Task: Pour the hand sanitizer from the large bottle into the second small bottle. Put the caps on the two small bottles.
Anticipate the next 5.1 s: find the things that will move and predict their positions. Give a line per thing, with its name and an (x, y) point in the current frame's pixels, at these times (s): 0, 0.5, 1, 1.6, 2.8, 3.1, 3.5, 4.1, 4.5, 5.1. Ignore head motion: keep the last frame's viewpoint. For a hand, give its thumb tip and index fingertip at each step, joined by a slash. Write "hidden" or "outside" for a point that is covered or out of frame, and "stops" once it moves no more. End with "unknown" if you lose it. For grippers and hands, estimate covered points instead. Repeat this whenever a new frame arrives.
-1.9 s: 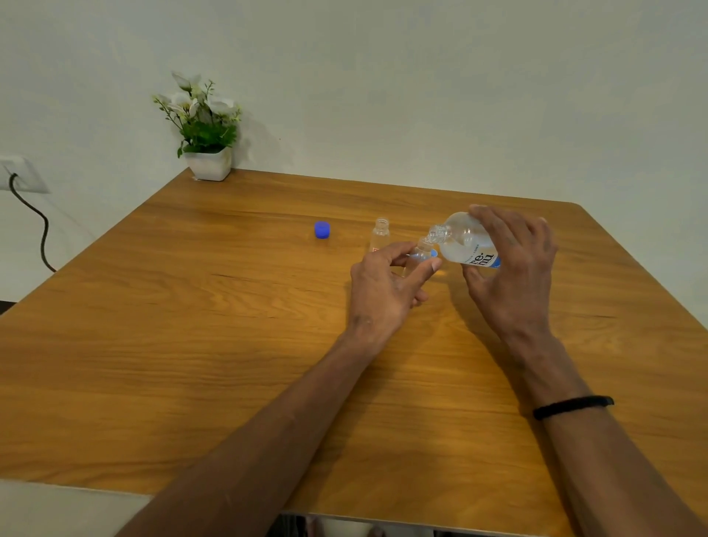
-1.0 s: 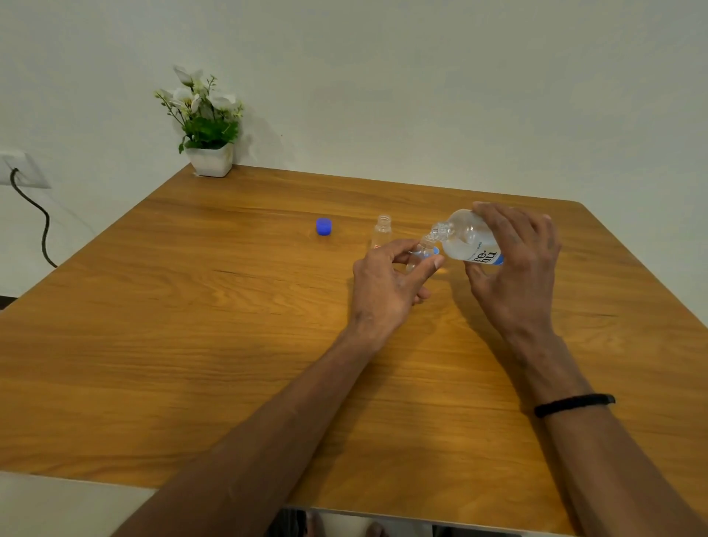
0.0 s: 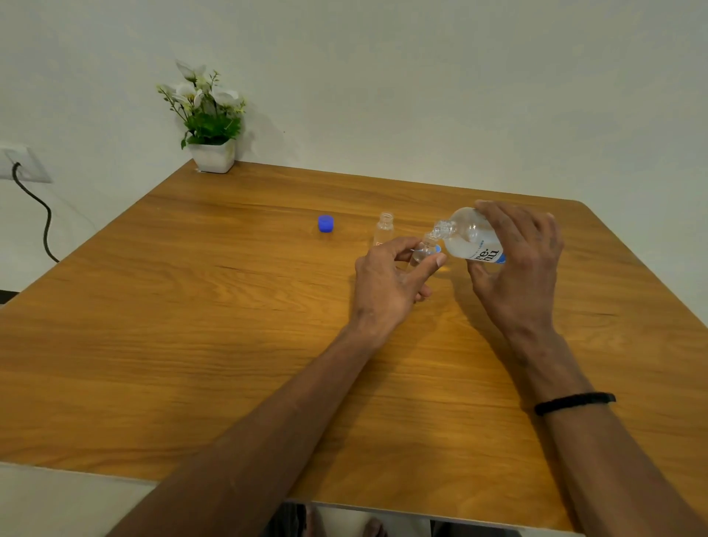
large clear bottle with blue label: (486, 236) (485, 232) (485, 233) (499, 231) (519, 217) stops
small clear bottle: (420, 258) (422, 257) (423, 257) (426, 256) (404, 239) (408, 242) (421, 255) (428, 264) stops
light blue cap: hidden hidden hidden hidden (430, 258) (447, 250) (459, 234) (451, 226) (446, 237) (438, 236)
left hand: (438, 251)/(413, 231) (440, 250)/(418, 234) (440, 251)/(420, 233) (441, 249)/(424, 236) (424, 229)/(398, 212) (429, 232)/(403, 213) (438, 247)/(417, 230) (447, 259)/(426, 241) stops
right hand: (476, 259)/(488, 203) (477, 259)/(488, 203) (477, 259)/(488, 204) (464, 241)/(511, 203) (424, 271)/(422, 249) (435, 252)/(440, 234) (448, 232)/(468, 228) (455, 224)/(468, 218) (435, 237)/(449, 230) (444, 242)/(447, 212)

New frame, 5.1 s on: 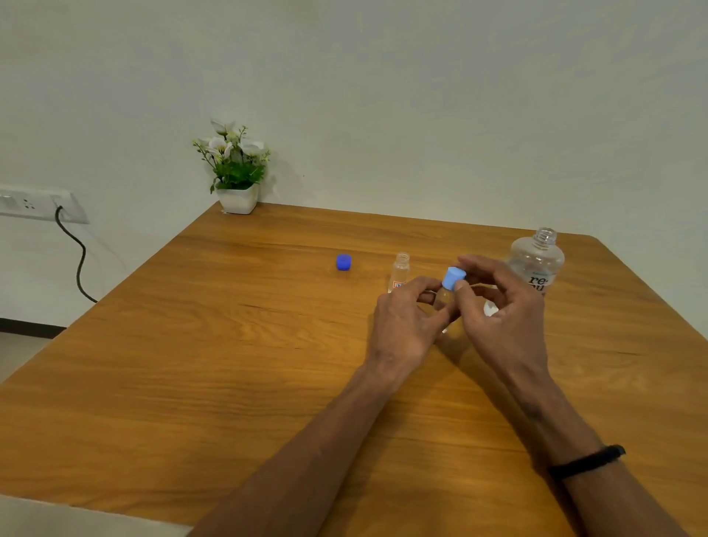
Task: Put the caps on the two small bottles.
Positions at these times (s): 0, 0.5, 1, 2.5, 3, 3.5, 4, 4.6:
small clear bottle: (445, 302) (446, 302) (444, 302) (411, 282) (352, 275) stops
light blue cap: (454, 278) (455, 277) (453, 277) (417, 256) (357, 252) stops
light blue cap: hidden hidden hidden (435, 287) (433, 285) (445, 265) (437, 263) (436, 259)
left hand: (460, 296)/(444, 281) (462, 295)/(444, 277) (461, 293)/(444, 281) (432, 265)/(408, 262) (368, 262)/(343, 253) (422, 270)/(398, 257) (412, 282)/(383, 254) (416, 281)/(402, 267)
right hand: (460, 283)/(461, 255) (458, 282)/(470, 246) (453, 282)/(467, 250) (456, 268)/(453, 254) (430, 290)/(424, 273) (438, 270)/(450, 261) (431, 265)/(447, 252) (436, 260)/(444, 247)

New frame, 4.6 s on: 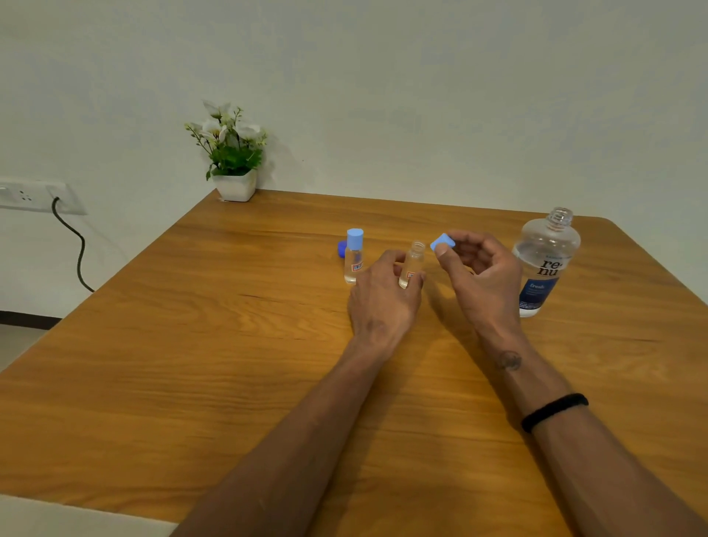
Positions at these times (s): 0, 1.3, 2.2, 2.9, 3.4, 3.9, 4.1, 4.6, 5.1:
small clear bottle: (353, 262) (353, 262) (353, 262) (353, 262) (353, 262) (353, 262) (353, 262) (366, 269) (492, 350)
small clear bottle: (412, 267) (428, 272) (425, 271) (427, 273) (428, 271) (428, 267) (437, 266) (459, 285) (544, 338)
light blue cap: (354, 238) (354, 238) (354, 238) (354, 238) (354, 238) (354, 238) (354, 238) (366, 243) (494, 308)
light blue cap: (442, 244) (435, 244) (429, 244) (433, 248) (435, 245) (435, 241) (445, 235) (469, 254) (563, 298)
left hand: (421, 268)/(407, 253) (440, 269)/(422, 252) (437, 270)/(417, 254) (441, 271)/(424, 258) (442, 270)/(425, 261) (430, 272)/(413, 258) (385, 275)/(354, 252) (377, 264)/(357, 260) (515, 351)/(481, 328)
right hand: (442, 246)/(451, 231) (425, 253)/(456, 219) (464, 229)/(457, 221) (431, 253)/(438, 231) (434, 247)/(443, 228) (419, 266)/(427, 260) (427, 256)/(440, 251) (447, 288)/(462, 278) (531, 350)/(555, 333)

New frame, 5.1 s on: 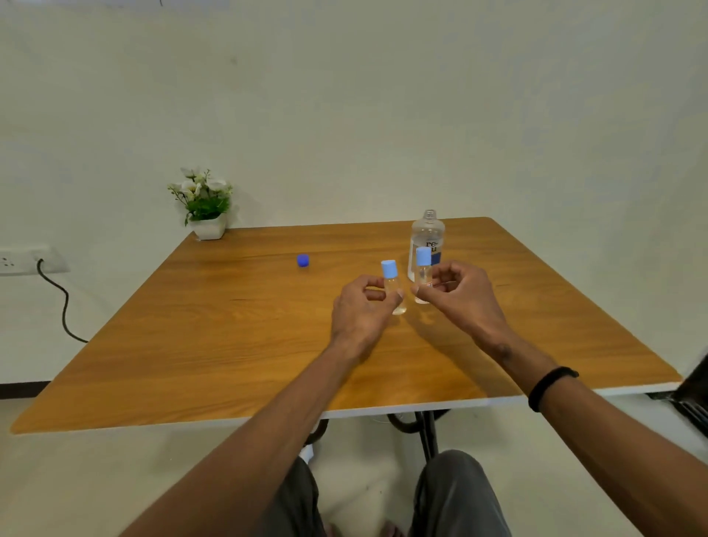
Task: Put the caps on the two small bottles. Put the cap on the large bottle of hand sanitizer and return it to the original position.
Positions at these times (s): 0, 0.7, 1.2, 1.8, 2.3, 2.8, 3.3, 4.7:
large clear bottle with blue label: (427, 242) (427, 242) (427, 242) (426, 246) (426, 248) (425, 248) (425, 243) (253, 205)
small clear bottle: (394, 293) (401, 314) stops
small clear bottle: (423, 282) (418, 311) (418, 311) (418, 311) (418, 311) (418, 311) (418, 311) hidden
light blue cap: (389, 268) (403, 293) stops
light blue cap: (424, 256) (421, 289) stops
dark blue cap: (302, 260) (302, 260) (302, 260) (356, 236) (427, 208) (428, 208) (429, 204) (248, 177)
left hand: (402, 288)/(387, 283) (402, 314)/(385, 297) (312, 264)/(300, 242) (366, 233)/(361, 227) (434, 211)/(426, 206) (430, 212)/(428, 209) (421, 213)/(427, 193) (240, 233)/(231, 226)
right hand: (412, 287)/(425, 277) (412, 309)/(426, 282) (461, 255)/(451, 267) (408, 257)/(434, 237) (411, 257)/(434, 237) (411, 256)/(433, 237) (409, 253)/(432, 234) (239, 215)/(263, 204)

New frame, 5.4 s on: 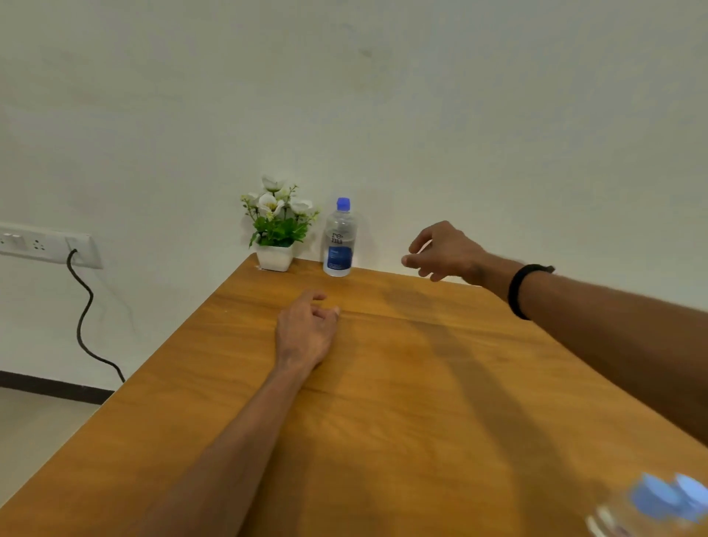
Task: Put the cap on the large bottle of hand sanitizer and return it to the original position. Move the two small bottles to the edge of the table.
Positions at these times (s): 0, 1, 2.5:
small clear bottle: (619, 516) (619, 518) (585, 292)
small clear bottle: hidden (620, 496) (594, 296)
light blue cap: (655, 497) (649, 496) (594, 275)
light blue cap: (690, 496) (688, 499) (608, 276)
left hand: (338, 304)/(323, 292) outside/(606, 485) (594, 295)/(577, 294)
right hand: (404, 263)/(414, 256) outside/(682, 477) (599, 295)/(606, 285)

